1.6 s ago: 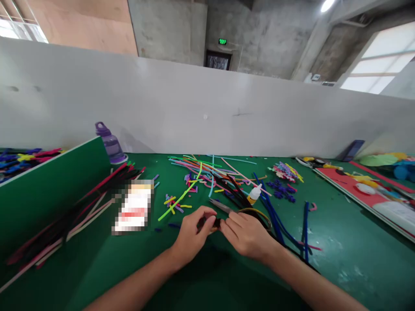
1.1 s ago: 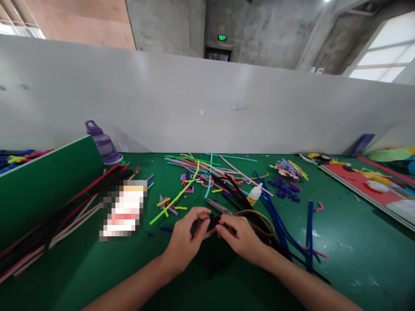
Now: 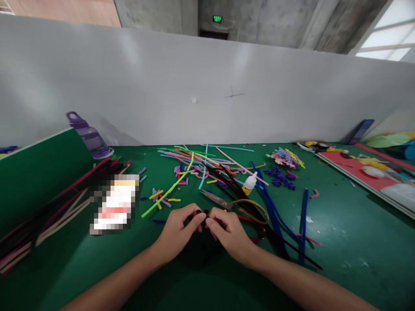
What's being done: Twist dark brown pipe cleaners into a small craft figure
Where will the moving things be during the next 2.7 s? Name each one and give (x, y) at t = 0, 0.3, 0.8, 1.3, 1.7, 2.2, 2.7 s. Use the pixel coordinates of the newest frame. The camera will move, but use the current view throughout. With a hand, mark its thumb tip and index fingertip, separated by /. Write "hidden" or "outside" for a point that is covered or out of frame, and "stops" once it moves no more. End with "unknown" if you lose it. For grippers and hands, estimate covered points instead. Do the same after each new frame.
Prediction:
small twisted dark brown pipe cleaner figure: (201, 217) (198, 224) (203, 216) (202, 218) (199, 225) (199, 225) (199, 229)
left hand: (204, 214)/(202, 225) (209, 222)/(203, 234) (206, 219)/(203, 236) (207, 219)/(202, 238) (207, 227)/(198, 240) (210, 227)/(202, 244) (210, 233)/(199, 242)

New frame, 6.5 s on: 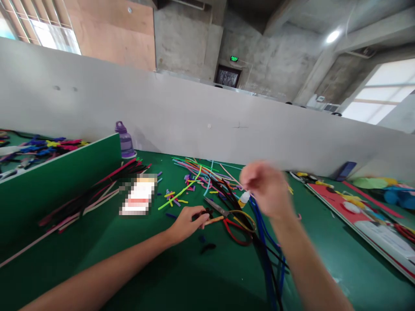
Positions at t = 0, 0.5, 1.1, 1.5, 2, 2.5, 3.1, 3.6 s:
small twisted dark brown pipe cleaner figure: (202, 213) (202, 213) (205, 208) (205, 207) (206, 205) (199, 197) (202, 209) (198, 211)
left hand: (208, 214)/(205, 225) (209, 214)/(204, 226) (207, 209)/(203, 220) (204, 205)/(202, 218) (206, 207)/(201, 218) (199, 200)/(200, 208) (195, 207)/(202, 204) (188, 199)/(197, 196)
right hand: (235, 178)/(229, 181) (209, 208)/(212, 221) (212, 205)/(209, 217) (209, 208)/(211, 216) (209, 208)/(208, 215) (217, 202)/(215, 208) (219, 199)/(217, 205) (228, 192)/(226, 195)

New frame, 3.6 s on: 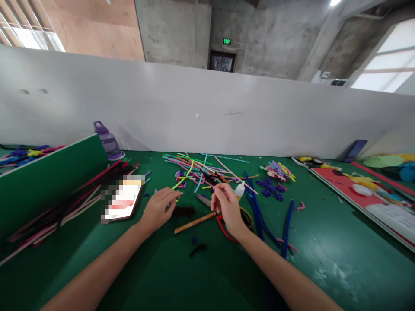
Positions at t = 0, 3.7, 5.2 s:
scissors with red and yellow handles: (219, 210) (258, 176) (260, 185)
left hand: (174, 199)/(183, 195) (192, 176)/(194, 168) (199, 195)/(200, 184)
right hand: (216, 189)/(214, 191) (260, 180)/(269, 165) (217, 199)/(216, 200)

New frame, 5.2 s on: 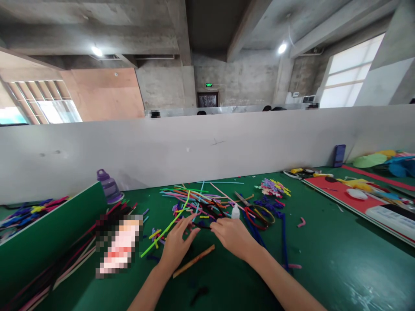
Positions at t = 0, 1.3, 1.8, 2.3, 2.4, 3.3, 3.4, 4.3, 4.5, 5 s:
wooden stick: (195, 261) (195, 261) (195, 261) (195, 261) (195, 261) (195, 261) (195, 261) (194, 262) (192, 263) (195, 247)
long dark brown pipe cleaner: (206, 227) (209, 215) (208, 219) (208, 207) (208, 207) (197, 266) (197, 266) (176, 233) (166, 231) (170, 232)
left hand: (196, 228)/(197, 216) (179, 214)/(182, 208) (177, 213)/(179, 216) (174, 213)/(176, 219) (174, 213)/(176, 220) (205, 230)/(204, 235) (206, 231)/(204, 236) (172, 214)/(174, 215) (162, 214)/(164, 214) (166, 215)/(168, 215)
right hand: (214, 230)/(214, 231) (222, 217)/(217, 215) (222, 219)/(217, 216) (232, 205)/(220, 205) (234, 204)/(221, 203) (208, 243)/(213, 257) (207, 245)/(211, 256) (204, 255)/(203, 250) (202, 255)/(203, 254) (205, 246)/(207, 248)

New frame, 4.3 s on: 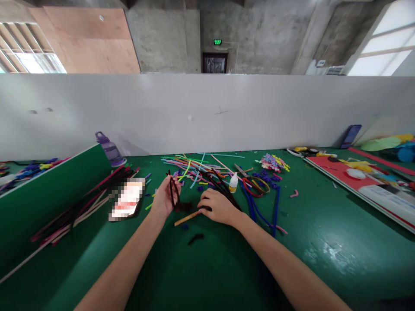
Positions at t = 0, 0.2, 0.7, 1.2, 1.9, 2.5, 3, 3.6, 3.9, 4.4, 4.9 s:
wooden stick: (191, 216) (189, 217) (192, 205) (200, 197) (204, 197) (202, 198) (192, 192) stops
long dark brown pipe cleaner: (174, 194) (165, 191) (169, 192) (178, 202) (185, 217) stops
left hand: (171, 177)/(173, 178) (161, 177)/(162, 177) (165, 178)/(167, 178) (187, 184)/(187, 186) (206, 203)/(201, 204) (206, 203)/(203, 205) (203, 194)/(203, 206) (204, 194)/(200, 207) stops
right hand: (199, 212)/(199, 208) (198, 212)/(198, 211) (201, 206)/(202, 207) (204, 194)/(204, 194) (206, 190)/(207, 200) (205, 192)/(209, 203) (204, 194)/(207, 204) (206, 192)/(207, 204) (202, 197)/(207, 205) (201, 200)/(204, 204) (208, 199)/(199, 192)

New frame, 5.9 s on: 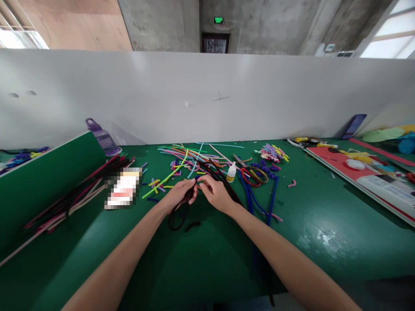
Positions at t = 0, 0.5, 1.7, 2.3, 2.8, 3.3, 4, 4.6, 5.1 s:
scissors with red and yellow handles: (247, 168) (247, 168) (249, 167) (248, 147) (214, 176) (212, 177) (211, 178) (211, 179) (211, 182)
long dark brown pipe cleaner: (181, 206) (182, 207) (189, 206) (190, 205) (189, 204) stops
right hand: (202, 185)/(197, 182) (201, 186)/(197, 181) (246, 170)/(250, 165) (245, 152)/(240, 150) (209, 184)/(213, 170) (208, 185)/(211, 172) (208, 184)/(210, 170) (207, 186)/(209, 172) (206, 188)/(211, 180)

